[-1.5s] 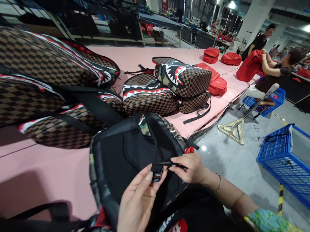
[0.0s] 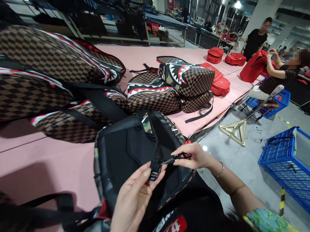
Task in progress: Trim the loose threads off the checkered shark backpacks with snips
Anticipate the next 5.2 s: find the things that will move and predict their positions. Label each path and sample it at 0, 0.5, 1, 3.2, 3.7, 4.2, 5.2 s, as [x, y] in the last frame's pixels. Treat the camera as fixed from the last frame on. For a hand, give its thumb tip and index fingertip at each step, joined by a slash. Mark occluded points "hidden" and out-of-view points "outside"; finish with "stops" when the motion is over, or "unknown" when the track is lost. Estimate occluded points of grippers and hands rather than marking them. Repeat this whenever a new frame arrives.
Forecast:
checkered shark backpack with black back panel: [140, 162] [140, 163] [141, 165] hidden [147, 165] [142, 163] hidden
black thread snips with red end: [176, 158] [173, 161] [172, 159] hidden [196, 160] [169, 175] hidden

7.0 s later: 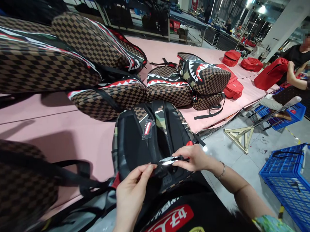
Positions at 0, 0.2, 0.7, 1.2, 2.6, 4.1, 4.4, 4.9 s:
checkered shark backpack with black back panel: [153, 147] [153, 147] [154, 148] [154, 147] [153, 149] [156, 153] [154, 153] [154, 149]
black thread snips with red end: [173, 159] [172, 160] [171, 160] [168, 161] [163, 164] [154, 128] [151, 127] [158, 128]
left hand: [152, 166]/[152, 168] [152, 166]/[153, 169] [153, 166]/[153, 167] [147, 164]/[150, 168] [138, 176]/[138, 170] [153, 142]/[148, 139] [150, 140]/[141, 134] unknown
right hand: [172, 166]/[173, 160] [172, 166]/[173, 160] [168, 167]/[171, 160] [167, 166]/[170, 161] [160, 171]/[158, 162] [142, 135]/[146, 130] [122, 142]/[108, 142] [142, 122]/[150, 126]

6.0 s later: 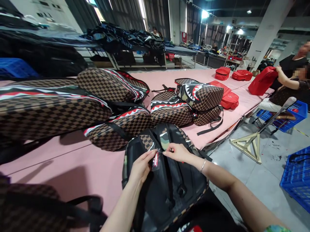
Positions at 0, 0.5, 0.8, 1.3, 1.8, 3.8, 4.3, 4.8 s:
black thread snips with red end: [168, 151] [167, 150] [167, 148] [162, 145] [157, 149] [151, 147] [150, 149] [150, 149]
left hand: [157, 152]/[156, 151] [156, 153]/[155, 151] [153, 153]/[154, 151] [132, 163]/[132, 163] unknown
right hand: [163, 154]/[167, 154] [163, 153]/[165, 153] [163, 152]/[165, 151] [161, 147]/[162, 147] [158, 149]/[158, 148] [152, 153]/[152, 151] [151, 155]/[151, 153] [151, 156]/[151, 154]

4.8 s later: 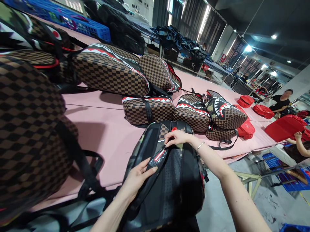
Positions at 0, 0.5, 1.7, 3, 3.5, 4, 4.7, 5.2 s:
black thread snips with red end: [167, 141] [167, 142] [169, 139] [165, 142] [162, 146] [170, 152] [167, 160] [166, 160]
left hand: [159, 167]/[156, 158] [158, 167]/[155, 158] [153, 168]/[153, 160] [152, 168]/[153, 159] [153, 167]/[154, 160] [156, 162]/[152, 157] [154, 161]/[150, 162] [159, 161]/[155, 161]
right hand: [165, 148]/[166, 146] [166, 148]/[166, 145] [165, 144]/[166, 142] [162, 149]/[163, 147] [157, 155]/[158, 152] [164, 156]/[166, 153] [164, 163]/[166, 160] [165, 162]/[168, 161]

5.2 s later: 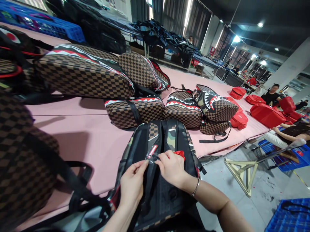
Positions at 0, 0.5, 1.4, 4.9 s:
checkered shark backpack with black back panel: [159, 173] [160, 173] [159, 173] [154, 165]
black thread snips with red end: [158, 159] [158, 159] [159, 159] [189, 147]
right hand: [157, 161]/[160, 160] [157, 162]/[161, 161] [158, 162]/[161, 161] [186, 148]/[187, 150]

